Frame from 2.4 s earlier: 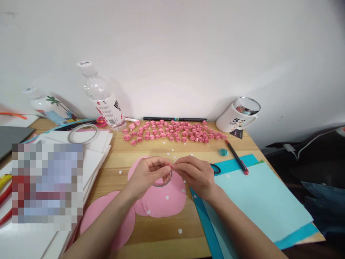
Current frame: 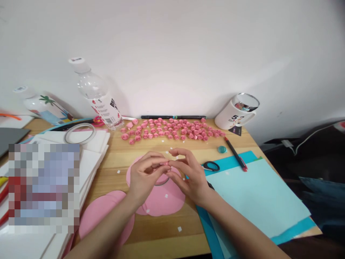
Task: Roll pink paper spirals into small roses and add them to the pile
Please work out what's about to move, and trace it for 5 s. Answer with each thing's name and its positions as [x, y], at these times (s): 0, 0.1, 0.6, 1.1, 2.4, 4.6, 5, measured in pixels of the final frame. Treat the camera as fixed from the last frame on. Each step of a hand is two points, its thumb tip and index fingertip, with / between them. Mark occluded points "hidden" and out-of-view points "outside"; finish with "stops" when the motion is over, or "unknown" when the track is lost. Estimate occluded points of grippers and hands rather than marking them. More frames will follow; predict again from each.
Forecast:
small pink paper rose: [168, 165] [168, 163] [170, 162] [169, 161] [188, 142] hidden hidden
left hand: [184, 166]/[185, 161] [184, 165]/[186, 162] [183, 163]/[180, 152] [184, 162]/[184, 157] [193, 184]/[199, 190] [178, 173]/[179, 160] [176, 169]/[180, 153]
right hand: [185, 170]/[181, 164] [186, 167]/[181, 167] [186, 166]/[184, 155] [188, 163]/[182, 159] [206, 144]/[202, 143] [207, 181]/[201, 160] [191, 148]/[191, 154]

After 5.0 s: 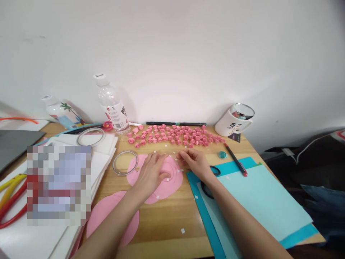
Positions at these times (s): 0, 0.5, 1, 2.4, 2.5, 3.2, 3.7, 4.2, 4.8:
pink paper spiral: [169, 171] [169, 175] [172, 170] [171, 160] [173, 159] [174, 161] [172, 176] [172, 178] [172, 181]
left hand: [180, 171]/[184, 156] [180, 171]/[184, 155] [181, 164]/[183, 156] [176, 154]/[175, 146] [175, 153]/[171, 143] [188, 163]/[183, 163] [182, 161]/[182, 165] stops
right hand: [194, 151]/[194, 157] [192, 158]/[190, 158] [195, 152]/[190, 160] [192, 159]/[191, 148] [193, 157]/[190, 150] [194, 156]/[191, 154] [189, 162]/[187, 162] stops

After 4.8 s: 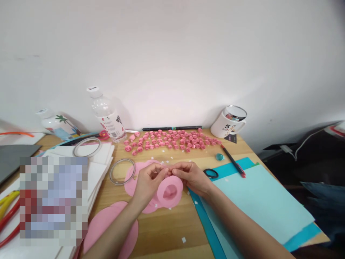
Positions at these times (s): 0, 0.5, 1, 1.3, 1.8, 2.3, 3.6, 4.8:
pink paper spiral: [170, 189] [170, 187] [171, 188] [170, 188] [169, 187] [170, 190] [170, 190] [175, 204]
left hand: [182, 168]/[181, 173] [183, 169]/[180, 174] [184, 169]/[180, 175] [182, 168]/[179, 174] [182, 168]/[180, 174] [184, 169]/[183, 175] [185, 170]/[184, 174] [190, 182]/[186, 191]
right hand: [187, 169]/[185, 168] [186, 173]/[184, 170] [185, 173]/[182, 171] [185, 170]/[181, 172] [184, 171]/[180, 171] [183, 174]/[184, 174] [186, 173]/[185, 163] [182, 193]/[180, 173]

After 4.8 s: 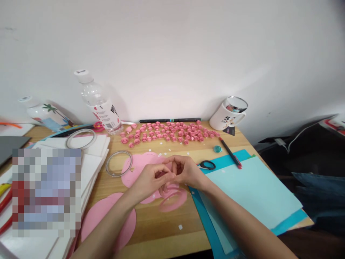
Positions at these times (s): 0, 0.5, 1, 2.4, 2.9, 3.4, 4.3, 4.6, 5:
pink paper spiral: [171, 195] [168, 204] [172, 201] [173, 180] [172, 179] [171, 177] stops
left hand: [187, 174]/[183, 182] [185, 165]/[180, 177] [184, 166]/[184, 170] [182, 161]/[181, 168] stops
right hand: [179, 185]/[177, 165] [182, 174]/[180, 161] [183, 164]/[182, 162] [186, 163]/[189, 159] [187, 161]/[188, 158] [187, 160]/[186, 157] [187, 161]/[189, 159] [187, 161]/[189, 158] [188, 160]/[188, 156]

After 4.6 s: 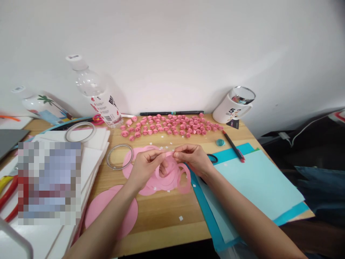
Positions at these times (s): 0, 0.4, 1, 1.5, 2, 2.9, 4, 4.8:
pink paper spiral: [171, 170] [171, 169] [170, 170] [170, 169] [170, 169] [171, 168] [170, 167] [169, 161]

